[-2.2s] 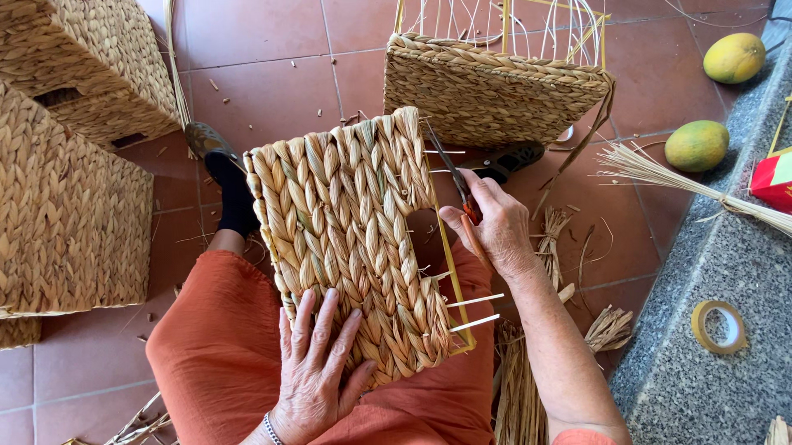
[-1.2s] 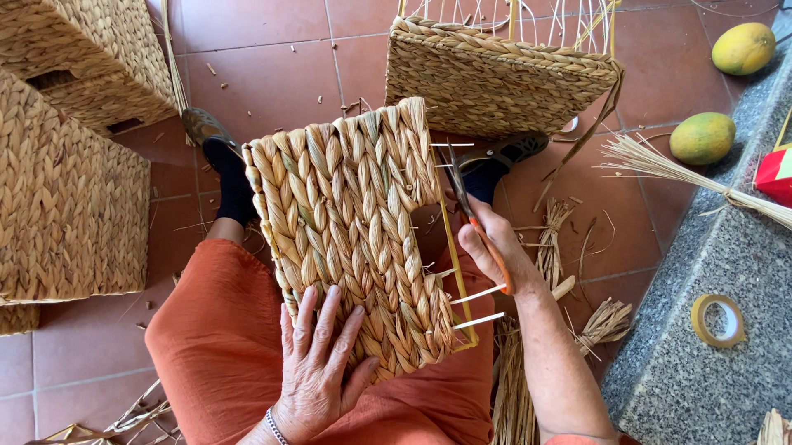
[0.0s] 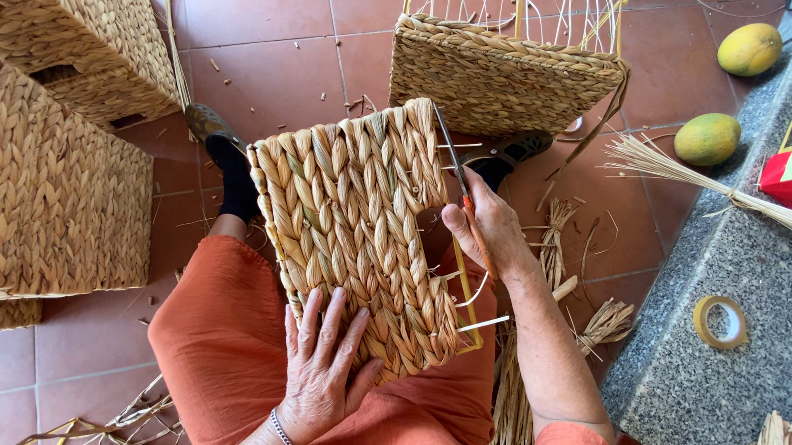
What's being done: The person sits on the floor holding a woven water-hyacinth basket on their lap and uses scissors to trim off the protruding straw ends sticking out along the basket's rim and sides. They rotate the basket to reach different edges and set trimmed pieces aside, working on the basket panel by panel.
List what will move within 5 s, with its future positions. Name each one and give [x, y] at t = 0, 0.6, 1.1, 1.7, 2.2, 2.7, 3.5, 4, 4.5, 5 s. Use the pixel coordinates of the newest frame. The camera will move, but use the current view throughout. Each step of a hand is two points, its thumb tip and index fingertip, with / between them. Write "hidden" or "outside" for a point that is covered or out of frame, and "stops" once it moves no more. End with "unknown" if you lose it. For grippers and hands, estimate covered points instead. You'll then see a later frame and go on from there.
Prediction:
woven basket with yellow wire rim: [356, 241] [364, 239] [385, 232] [345, 193] [318, 143] [330, 189] stops
orange-handled scissors: [465, 195] [481, 186] [495, 179] [457, 152] [452, 264] [445, 298] [430, 271] [436, 253] [422, 233] [420, 231]
left hand: [379, 360]/[363, 310] [385, 361]/[368, 309] [280, 180]/[248, 140] [251, 108]/[237, 81] [290, 242]/[265, 207] [313, 305]/[291, 273] [317, 304]/[296, 269] stops
right hand: [447, 209]/[461, 164] [455, 199]/[459, 183] [469, 201]/[474, 182] [430, 174]/[440, 146] [431, 270]/[439, 249] [440, 301]/[432, 288] [419, 269]/[422, 261] [424, 258]/[432, 239] [408, 234]/[418, 219] [404, 231]/[416, 221]

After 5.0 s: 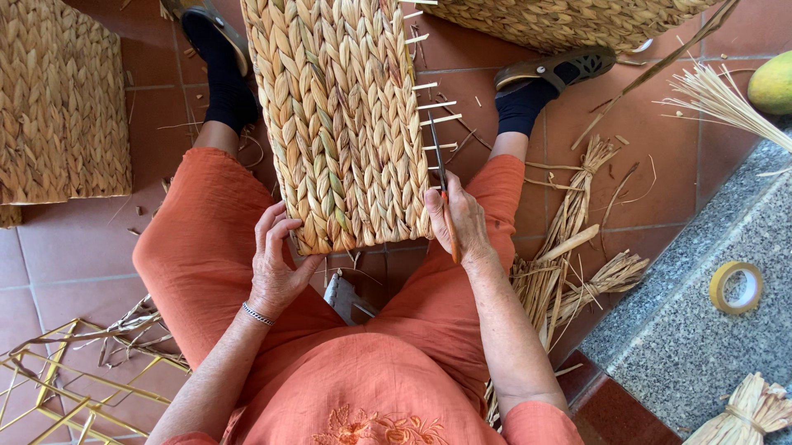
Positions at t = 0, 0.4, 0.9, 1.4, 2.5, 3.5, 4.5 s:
woven basket with yellow wire rim: [340, 120] [341, 117] [341, 115] [342, 113] [341, 106] [337, 91] [335, 72]
orange-handled scissors: [444, 190] [448, 187] [446, 168] [443, 163] [438, 138] [441, 119] [429, 68]
right hand: [428, 192]/[439, 174] [432, 196]/[443, 168] [431, 168]/[440, 155] [432, 160]/[436, 170] [423, 140]/[430, 136] [430, 115]/[434, 112] [418, 60]/[420, 84]

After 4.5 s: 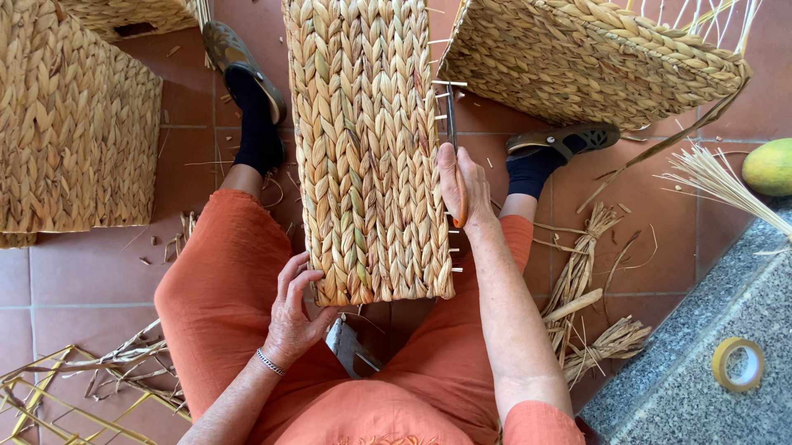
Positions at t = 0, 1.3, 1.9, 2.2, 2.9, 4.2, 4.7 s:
orange-handled scissors: [454, 151] [450, 135] [451, 121] [449, 118] [449, 83] [442, 43] [440, 33]
left hand: [341, 308]/[319, 271] [338, 306]/[317, 269] [338, 304]/[318, 266] [338, 302]/[318, 265] [336, 297]/[318, 259] [336, 291]/[316, 251] [336, 289]/[315, 249]
right hand: [447, 146]/[444, 162] [434, 130]/[451, 149] [435, 113]/[445, 131] [437, 109]/[444, 132] [436, 76]/[439, 91] [436, 31]/[427, 51] [432, 16]/[427, 49]

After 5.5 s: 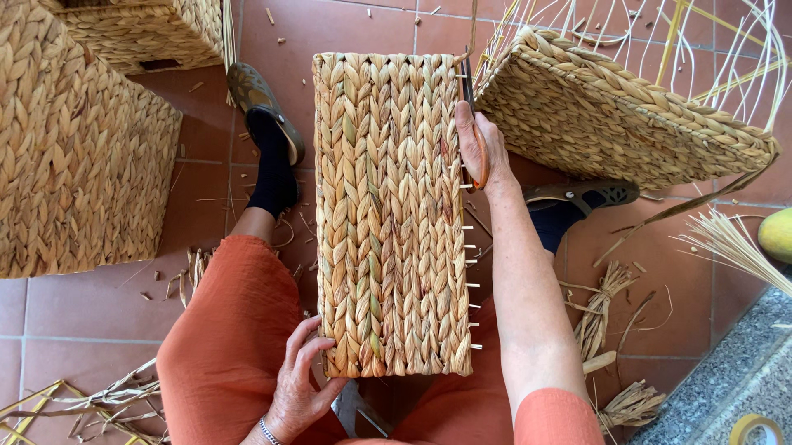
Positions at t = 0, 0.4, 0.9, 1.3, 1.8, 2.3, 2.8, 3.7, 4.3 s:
woven basket with yellow wire rim: [391, 214] [391, 212] [394, 257] [359, 275] [335, 266] [373, 256] [390, 266] [392, 271] [393, 273]
orange-handled scissors: [473, 120] [497, 140] [522, 324] [512, 392] [462, 352] [531, 348] [521, 382] [418, 370] [352, 393]
left hand: [346, 379]/[329, 339] [344, 379]/[329, 342] [343, 392]/[314, 333] [293, 397]/[278, 358] [245, 337]/[249, 316] [245, 328]/[268, 314] [280, 318]/[302, 313] [294, 322]/[300, 310] [303, 320]/[309, 307]
right hand: [464, 106]/[458, 133] [491, 127]/[483, 148] [509, 318]/[502, 307] [496, 385]/[495, 369] [448, 326]/[450, 324] [518, 336]/[518, 319] [502, 377]/[506, 360] [409, 392]/[414, 353] [331, 428]/[352, 369]

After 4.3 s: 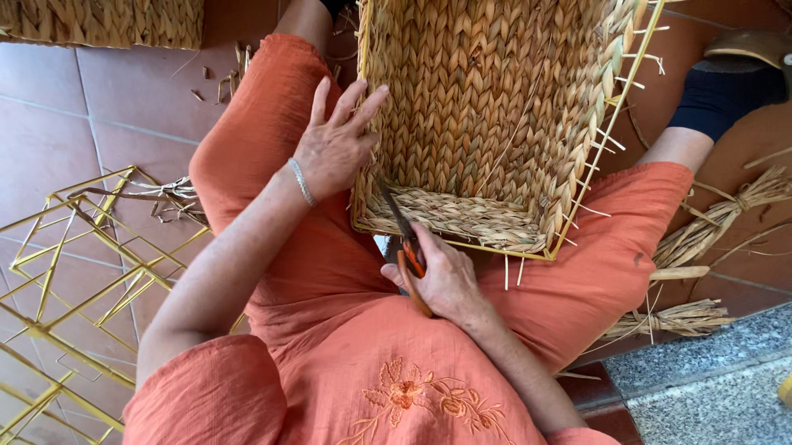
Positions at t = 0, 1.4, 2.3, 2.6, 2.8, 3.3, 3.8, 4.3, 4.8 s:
woven basket with yellow wire rim: [485, 117] [476, 114] [472, 119] [473, 115] [473, 114] [474, 117] [466, 124] [472, 125] [467, 134]
orange-handled scissors: [410, 244] [362, 243] [373, 243] [366, 234] [360, 230] [364, 243] [417, 259] [450, 243] [509, 184]
left hand: [364, 155]/[373, 140] [375, 163]/[371, 156] [364, 162]/[371, 154] [364, 159]/[372, 151] [366, 161]/[372, 157] [366, 167]/[381, 157] [371, 165]/[388, 158] [386, 212]/[388, 207] [386, 216]/[392, 219]
right hand: [384, 271]/[413, 220] [347, 253]/[360, 233] [352, 251]/[369, 239] [345, 240]/[367, 238] [341, 236]/[362, 237] [349, 244]/[362, 237] [391, 289]/[424, 237] [431, 278]/[459, 226] [483, 198]/[522, 171]

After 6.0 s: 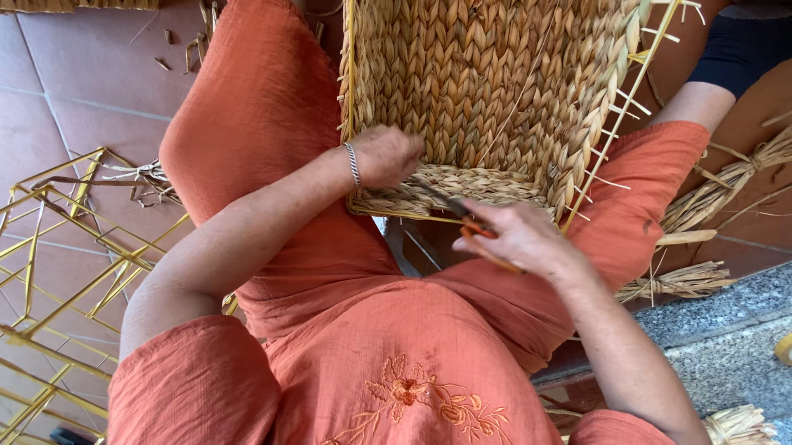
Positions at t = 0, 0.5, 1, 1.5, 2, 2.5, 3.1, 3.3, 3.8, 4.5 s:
woven basket with yellow wire rim: [480, 89] [475, 92] [471, 94] [472, 94] [476, 95] [469, 78] [489, 24] [489, 24] [489, 24] [510, 11]
orange-handled scissors: [468, 219] [567, 185] [600, 202] [491, 214] [443, 201] [443, 203] [565, 183] [589, 146] [600, 77] outside
left hand: [413, 161]/[407, 159] [396, 170]/[405, 167] [411, 183]/[419, 182] [405, 175]/[414, 175] [402, 166]/[399, 164] [416, 148]/[409, 137] [438, 125]/[436, 120] [466, 103]/[465, 102] [537, 19]/[542, 25] outside
right hand: [467, 251]/[465, 209] [546, 214]/[572, 163] [573, 225]/[601, 175] [481, 257]/[494, 195] [433, 232]/[440, 185] [431, 232]/[443, 183] [553, 198]/[569, 168] [587, 155]/[580, 127] [585, 89]/[585, 65] [575, 15]/outside

